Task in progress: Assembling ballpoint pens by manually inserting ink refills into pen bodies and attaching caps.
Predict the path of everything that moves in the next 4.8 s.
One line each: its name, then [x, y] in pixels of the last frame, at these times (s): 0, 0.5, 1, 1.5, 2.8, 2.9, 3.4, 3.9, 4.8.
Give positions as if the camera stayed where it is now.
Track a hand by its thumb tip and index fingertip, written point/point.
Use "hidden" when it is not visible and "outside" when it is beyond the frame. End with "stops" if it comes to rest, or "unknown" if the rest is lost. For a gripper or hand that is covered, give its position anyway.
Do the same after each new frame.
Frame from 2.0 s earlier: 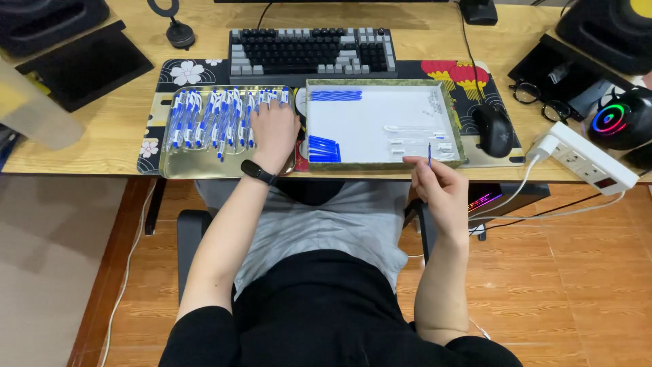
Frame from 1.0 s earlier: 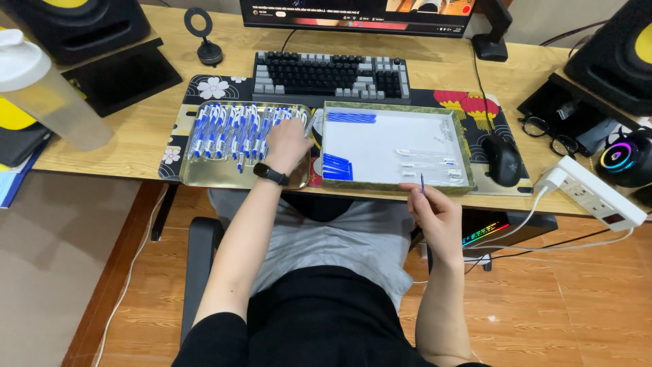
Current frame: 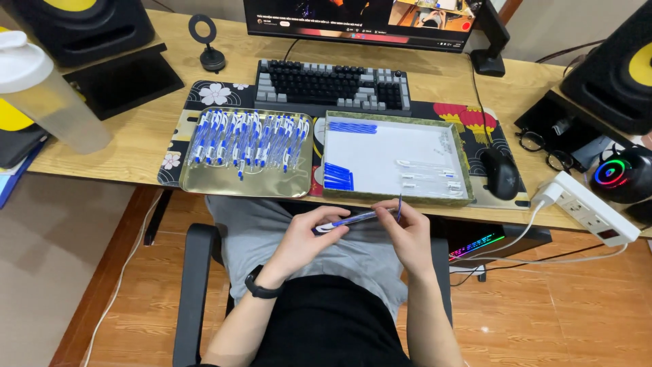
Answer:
thin blue ink refill: [399, 210] [392, 199] [370, 224] [365, 226] [371, 222] [372, 221] [362, 223] [392, 217] [337, 175]
clear pen body with white clip: [346, 220] [313, 214] [324, 204] [327, 212] [331, 212] [331, 212] [342, 218] [347, 221] [347, 241]
blue pen plunger: [316, 231] [300, 191] [329, 188] [319, 193] [322, 207] [322, 207] [346, 216] [356, 217] [334, 170]
left hand: [344, 228]/[348, 210] [317, 201]/[327, 200] [328, 204]/[334, 193] [331, 204]/[329, 192] [340, 215]/[337, 206] [340, 216]/[337, 207] [346, 220]/[339, 215] [352, 228]/[348, 218] [355, 242]/[358, 237]
right hand: [378, 208]/[374, 205] [379, 203]/[360, 201] [347, 220]/[340, 215] [346, 218]/[340, 211] [345, 218]/[340, 215] [346, 216]/[342, 214] [343, 220]/[340, 209] [362, 209]/[356, 206] [326, 181]/[330, 176]

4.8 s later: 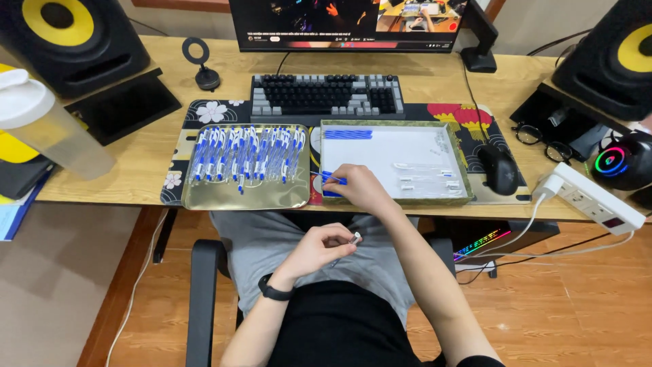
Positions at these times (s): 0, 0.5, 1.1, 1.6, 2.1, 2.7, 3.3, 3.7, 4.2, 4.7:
thin blue ink refill: [334, 182] [342, 183] [350, 246] [394, 227] [396, 214] [479, 129] [433, 178] [433, 183] [393, 206] [441, 133]
clear pen body with white clip: [347, 248] [344, 235] [319, 221] [360, 214] [368, 199] [448, 116] [431, 184] [430, 186] [438, 182] [438, 182]
thin blue ink refill: hidden hidden hidden hidden [360, 224] [352, 210] [353, 205] [355, 204] [362, 216] [360, 209]
left hand: [356, 248]/[358, 243] [350, 240]/[351, 234] [310, 209]/[301, 191] [334, 219]/[337, 213] [354, 232]/[358, 227] [349, 229]/[354, 226] [349, 227]/[353, 222] [350, 227]/[355, 223] [354, 231]/[359, 228] [353, 230]/[357, 228]
right hand: [324, 189]/[328, 185] [331, 188]/[329, 185] [336, 251]/[338, 242] [363, 219]/[363, 208] [365, 204]/[365, 198] [453, 123]/[441, 118] [427, 187]/[425, 184] [431, 193]/[429, 187] [371, 202]/[364, 197] [439, 138]/[439, 139]

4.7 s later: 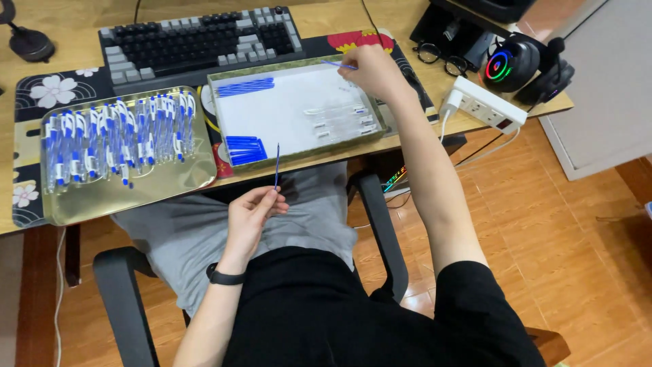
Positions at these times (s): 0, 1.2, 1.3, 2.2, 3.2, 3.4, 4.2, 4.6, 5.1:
thin blue ink refill: [342, 65] [251, 145] [249, 115] [246, 91] [350, 131] [354, 130] [320, 142] [305, 165] [274, 188]
thin blue ink refill: [277, 168] [222, 139] [229, 102] [237, 90] hidden hidden hidden hidden hidden
clear pen body with white clip: hidden hidden hidden hidden hidden hidden [201, 156] [282, 187] [268, 204]
blue pen plunger: hidden hidden hidden hidden hidden hidden hidden [306, 165] [283, 188]
left hand: [274, 193]/[279, 190] [253, 187]/[262, 177] [256, 189]/[267, 183] [257, 191]/[268, 190] [141, 154]/[124, 147] [146, 153]/[130, 154] [196, 175]/[196, 170] [265, 208]/[270, 197] [274, 209]/[277, 198]
right hand: [341, 71]/[342, 73] [230, 150]/[223, 147] [241, 114]/[230, 102] [250, 90]/[252, 90] [345, 137]/[325, 145] [349, 137]/[329, 145] [311, 154]/[300, 142] [291, 172]/[283, 165] [270, 200]/[261, 191]

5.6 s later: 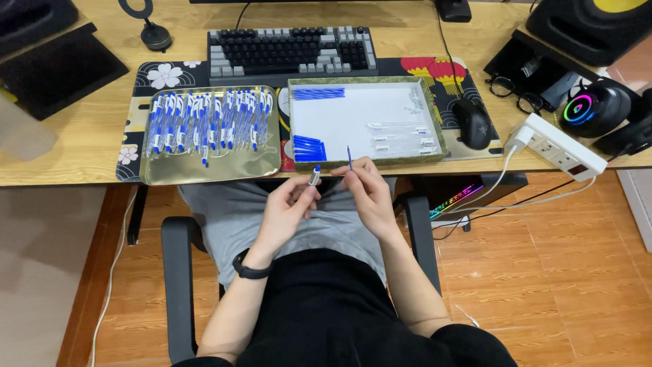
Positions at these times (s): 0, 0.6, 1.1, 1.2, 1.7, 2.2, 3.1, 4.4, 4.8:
thin blue ink refill: [349, 160] [341, 187] [330, 200] [328, 201] [344, 186] [353, 174] [345, 152] [346, 164] [339, 158]
clear pen body with white clip: [312, 186] [300, 185] [297, 179] [293, 177] [309, 187] [317, 188] [324, 189] [308, 166] [307, 154]
blue pen plunger: [317, 169] [304, 159] [277, 159] [273, 161] [303, 177] [324, 177] [343, 144] hidden hidden
left hand: [312, 188]/[319, 179] [294, 178]/[297, 172] [293, 177]/[292, 165] [293, 177]/[291, 166] [312, 189]/[304, 175] [324, 193]/[311, 181] [325, 196]/[327, 186] [284, 173]/[277, 158] [316, 185]/[322, 178]
right hand: [349, 172]/[333, 172] [330, 186]/[319, 182] [317, 193]/[309, 186] [315, 195]/[308, 189] [330, 185]/[318, 184] [344, 178]/[329, 169] [345, 147]/[339, 142] [325, 171]/[323, 160] [306, 167]/[305, 157]

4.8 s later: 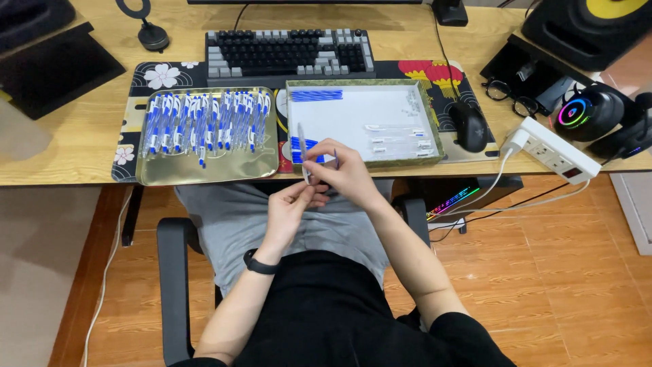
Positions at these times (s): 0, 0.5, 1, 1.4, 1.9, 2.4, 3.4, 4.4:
thin blue ink refill: [335, 158] [398, 109] [410, 133] [364, 154] [376, 88] [400, 97] [332, 99] [335, 83]
clear pen body with white clip: [304, 154] [359, 98] [403, 143] hidden hidden hidden hidden hidden
thin blue ink refill: [309, 182] [307, 164] [295, 155] [324, 170] [323, 164] [328, 166] [316, 97] [310, 99]
left hand: [313, 185]/[318, 178] [307, 183]/[314, 173] [300, 179]/[305, 171] [323, 191]/[328, 183] [318, 189]/[324, 181] [323, 192]/[329, 184] [325, 196]/[335, 194] [262, 159]/[267, 151]
right hand: [303, 167]/[302, 157] [371, 108]/[360, 101] [408, 149]/[410, 145] [337, 156]/[323, 148] [364, 102]/[361, 94] [408, 114]/[406, 112] [330, 104]/[328, 99] [330, 95]/[327, 89]

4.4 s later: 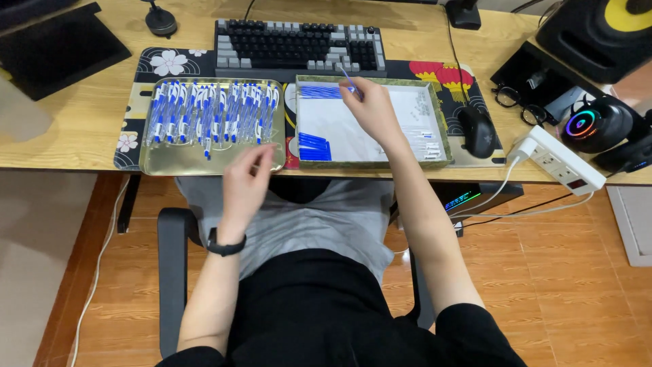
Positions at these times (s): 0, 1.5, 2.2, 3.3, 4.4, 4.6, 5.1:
thin blue ink refill: [348, 81] [382, 176] [361, 171] [347, 178] [350, 182] [350, 182] [349, 176]
blue and white ballpoint pen: hidden [337, 176] [325, 176] [307, 183] [313, 185] [313, 185] [319, 187]
left hand: [271, 154]/[276, 146] [311, 193]/[317, 178] [319, 185]/[327, 179] [304, 178]/[306, 168] [319, 187]/[316, 173] [319, 186]/[316, 175] [327, 194]/[316, 184]
right hand: [342, 93]/[339, 87] [359, 166]/[350, 161] [355, 163]/[336, 163] [341, 171]/[321, 178] [339, 177]/[321, 180] [338, 177]/[319, 180] [342, 184]/[329, 177]

